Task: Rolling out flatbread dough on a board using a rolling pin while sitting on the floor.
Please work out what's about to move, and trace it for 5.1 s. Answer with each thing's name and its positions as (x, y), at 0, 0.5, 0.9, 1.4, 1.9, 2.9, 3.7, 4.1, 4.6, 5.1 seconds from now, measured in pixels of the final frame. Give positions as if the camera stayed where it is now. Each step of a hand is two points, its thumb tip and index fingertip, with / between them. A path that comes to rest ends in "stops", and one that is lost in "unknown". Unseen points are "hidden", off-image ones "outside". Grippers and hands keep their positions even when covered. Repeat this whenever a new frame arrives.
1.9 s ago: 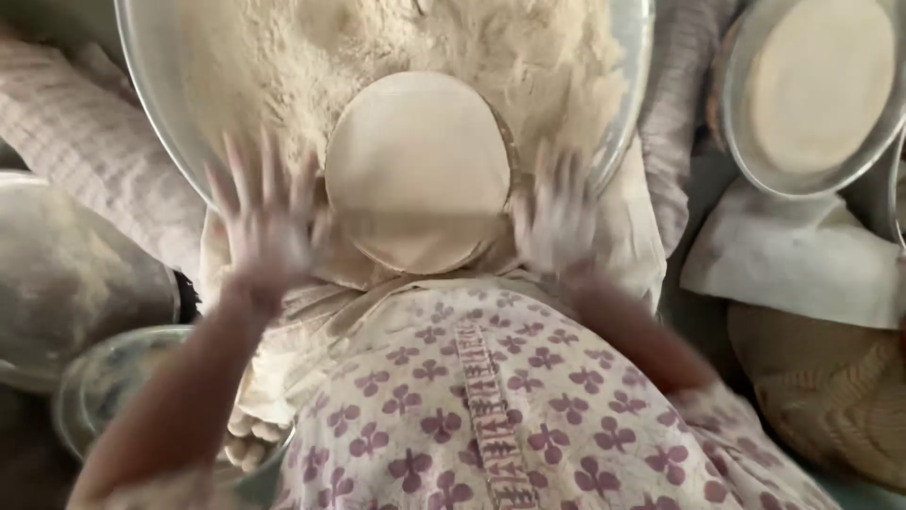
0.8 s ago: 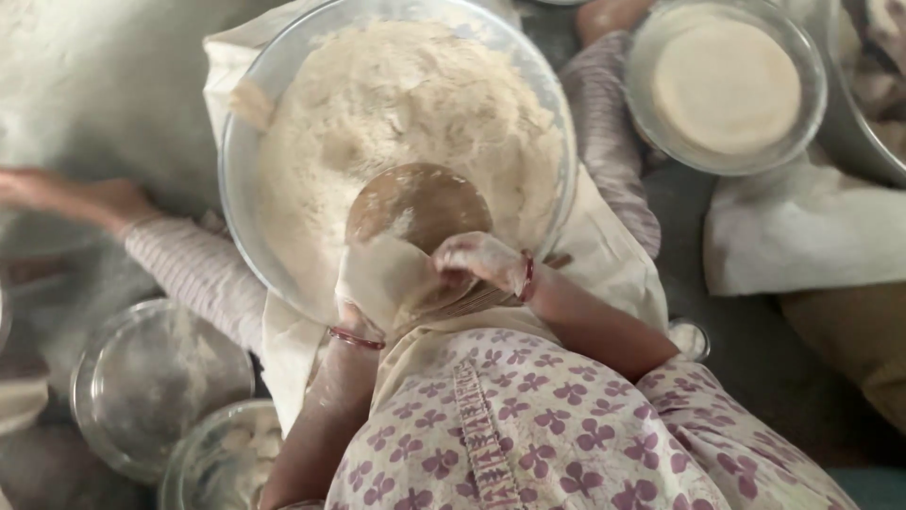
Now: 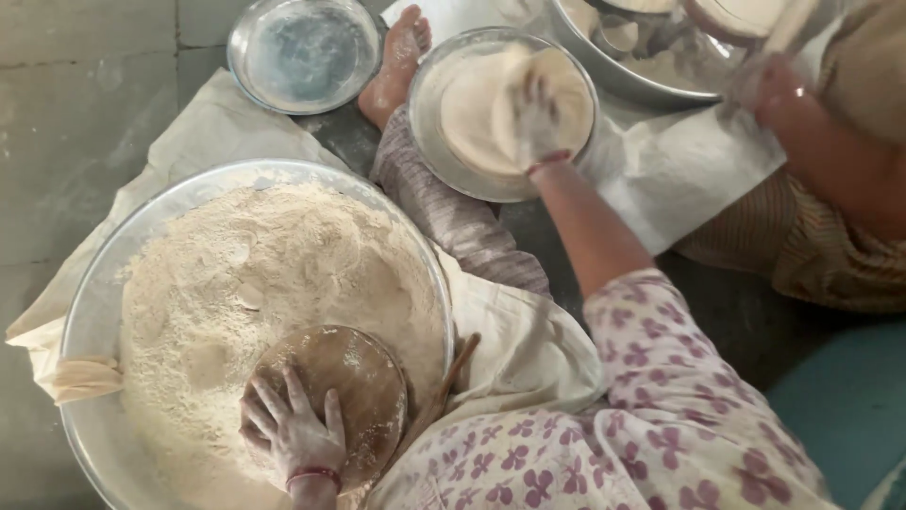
wooden rolling pin: (422, 421) (422, 421) (422, 421) (422, 421) (392, 507) (239, 404) (298, 429) (345, 447) (347, 432) (355, 432)
flatbread dough: (541, 106) (338, 232) stops
flatbread dough: hidden hidden hidden hidden (332, 351) (307, 387) (305, 395) (324, 404) (317, 390) (304, 390)
left hand: (331, 394)/(286, 368) (347, 385)/(285, 364) (343, 397)/(285, 374) (336, 403)/(282, 382) outside (163, 444)/(100, 436) (244, 486)/(175, 459) outside/(283, 482) (283, 498)/(239, 467) (313, 499)/(262, 477)
right hand: (489, 135)/(503, 106) (283, 265)/(287, 221) (273, 331)/(251, 310) (359, 294)/(341, 278) (324, 359)/(301, 352) (283, 294)/(270, 261) (357, 321)/(368, 314) (369, 330)/(379, 321) (387, 329)/(405, 323) (385, 334)/(389, 320)

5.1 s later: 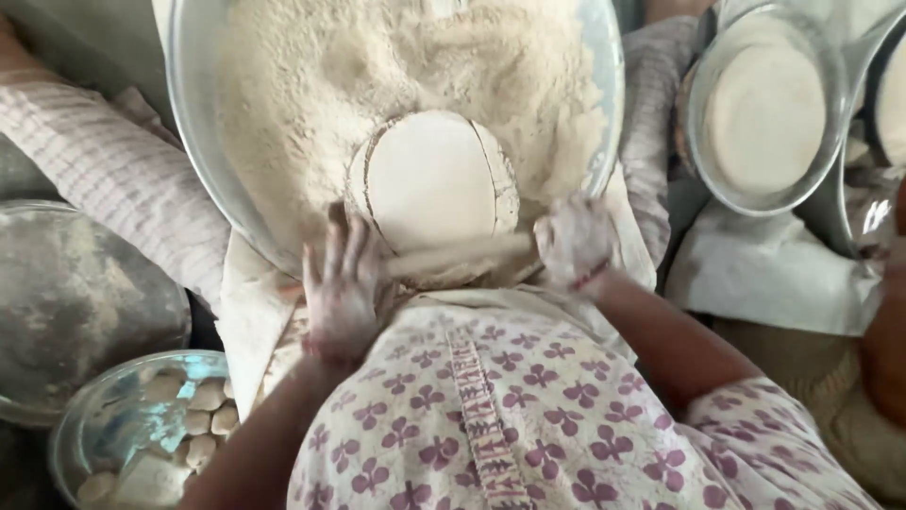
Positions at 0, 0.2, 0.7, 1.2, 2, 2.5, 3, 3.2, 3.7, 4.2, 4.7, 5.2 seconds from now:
wooden rolling pin: (446, 256) (451, 269) (431, 296) (397, 127) (431, 249) (418, 179) (462, 286) stops
flatbread dough: (432, 184) (438, 188) (407, 211) (416, 207) (438, 179) (430, 171) (454, 204) (429, 270) (716, 203) (832, 135) (833, 151) (833, 151)
left hand: (397, 279)/(368, 223) (405, 293)/(399, 264) (396, 326)/(391, 293) (322, 77)/(262, 6) (383, 277)/(376, 246) (335, 160)/(299, 122) (443, 274)/(444, 270) (497, 245)/(489, 212) (494, 253)/(517, 206) (462, 200)/(444, 139) (487, 194)/(467, 130) (483, 199)/(465, 136)
right hand: (536, 208)/(546, 200) (445, 198)/(449, 140) (387, 253)/(369, 197) (502, 54)/outside (477, 200)/(504, 149) (509, 158)/(530, 111) (489, 159)/(487, 155) (471, 267)/(457, 267) (664, 180)/(666, 142) (755, 96)/(808, 76) (491, 102)/(509, 70) (540, 145)/(535, 145)

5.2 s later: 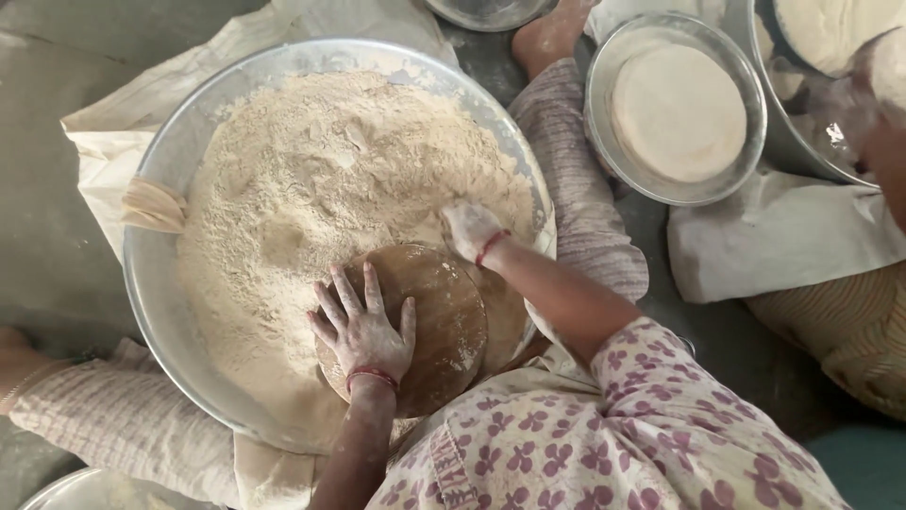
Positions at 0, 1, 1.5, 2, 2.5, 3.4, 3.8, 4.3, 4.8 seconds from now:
wooden rolling pin: (488, 378) (452, 390) (444, 370) (374, 267) (404, 298) (377, 259) (362, 262) (449, 354) (447, 378)
flatbread dough: hidden (401, 307) (401, 298) (401, 288) (403, 307) (395, 291) (398, 297) (408, 291) (390, 321)
left hand: (409, 302)/(365, 262) (414, 452)/(388, 430) (420, 417)/(390, 385) (319, 310)/(254, 274) (326, 324)/(270, 296) (318, 292)/(252, 255) (276, 283)/(217, 253) (409, 404)/(395, 386) (411, 425)/(400, 402)
right hand: (451, 218)/(449, 218) (403, 298)/(394, 295) (378, 317)/(349, 273) (433, 197)/(421, 165) (450, 217)/(456, 200) (445, 192)/(460, 178) (425, 189)/(444, 193) (428, 295)/(413, 253) (394, 372)/(348, 341)

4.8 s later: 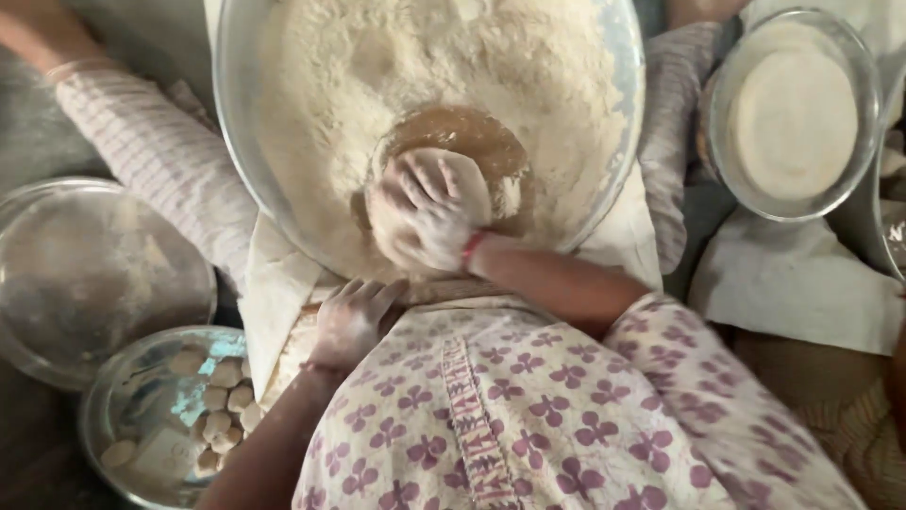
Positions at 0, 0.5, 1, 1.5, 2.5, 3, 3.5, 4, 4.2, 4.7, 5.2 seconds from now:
wooden rolling pin: (446, 290) (428, 132) (452, 285) (451, 292) (447, 169) (434, 151) (434, 305) (469, 313) stops
flatbread dough: (429, 210) (437, 217) (453, 198) (432, 200) (452, 193) (444, 192) (445, 190) (457, 215) (568, 219) (868, 165) (839, 156)
left hand: (404, 309)/(403, 285) (349, 92)/(297, 24) (401, 298)/(395, 277) (408, 315)/(408, 279) (388, 162)/(344, 95) (349, 80)/(307, 15) (440, 295)/(434, 300) (419, 203)/(420, 207) (547, 294)/(550, 248) (462, 218)/(449, 156) (488, 200)/(463, 134)
right hand: (407, 257)/(381, 205) (526, 86)/(562, 30) (427, 242)/(399, 180) (420, 221)/(422, 164) (539, 115)/(558, 65) (536, 83)/(574, 32) (497, 146)/(509, 133) (534, 197)/(488, 207) (552, 184)/(535, 179) (835, 144)/(884, 130) (578, 212)/(573, 213)

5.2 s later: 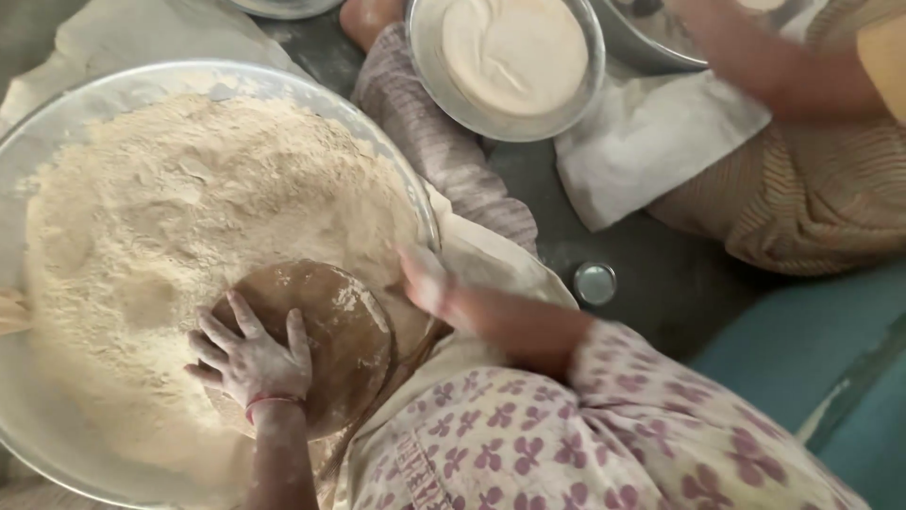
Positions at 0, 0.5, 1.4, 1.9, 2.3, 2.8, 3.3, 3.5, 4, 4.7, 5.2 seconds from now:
wooden rolling pin: (389, 390) (389, 390) (389, 390) (389, 390) (380, 433) (335, 429) (285, 404) (194, 346) (176, 316) (283, 367) (307, 372)
flatbread dough: hidden hidden hidden hidden (323, 208) (281, 270) (223, 356) (233, 338) (224, 323) (242, 340) (256, 342)
left hand: (300, 312)/(232, 289) (302, 304)/(231, 281) (304, 304)/(234, 285) (305, 315)/(240, 299) (373, 469)/(362, 465) (331, 484)/(296, 484) (229, 439)/(234, 440) (114, 418)/(27, 410) (79, 391)/outside (233, 427)/(141, 406) (261, 438)/(187, 405)
right hand: (399, 234)/(402, 234) (250, 188)/(253, 181) (312, 195)/(277, 179) (343, 223)/(314, 216) (329, 225)/(319, 207) (222, 391)/(167, 358) (230, 318)/(173, 296) (222, 230)/(191, 193) (240, 206)/(270, 203) (320, 252)/(336, 242) (347, 259)/(365, 255)

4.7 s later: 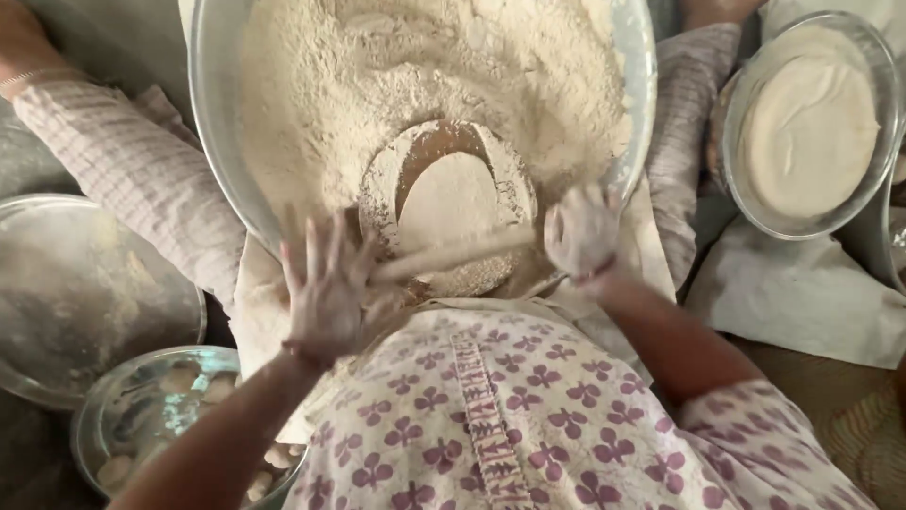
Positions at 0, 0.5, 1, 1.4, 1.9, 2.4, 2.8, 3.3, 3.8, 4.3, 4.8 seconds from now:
wooden rolling pin: (450, 254) (452, 270) (457, 263) (453, 199) (455, 282) (439, 270) (416, 170) (456, 306) (446, 172) (450, 283) (472, 314)
flatbread dough: (447, 210) (445, 217) (450, 201) (440, 191) (449, 175) (446, 209) (428, 225) (450, 205) (450, 205) (452, 190) (421, 281)
left hand: (399, 268)/(362, 194) (398, 289)/(374, 218) (403, 285)/(378, 220) (398, 211)/(357, 148) (383, 316)/(383, 287) (394, 303)/(382, 262) (336, 153)/(290, 80) (400, 321)/(402, 296) (362, 119)/(310, 52) (390, 275)/(377, 248) (474, 291)/(467, 253)
right hand: (547, 198)/(558, 200) (552, 219)/(560, 226) (553, 216)/(566, 221) (552, 158)/(558, 164) (418, 196)/(407, 131) (491, 240)/(495, 219) (508, 116)/(532, 67) (430, 266)/(394, 211) (557, 103)/(603, 55) (532, 254)/(545, 216) (458, 304)/(448, 299)

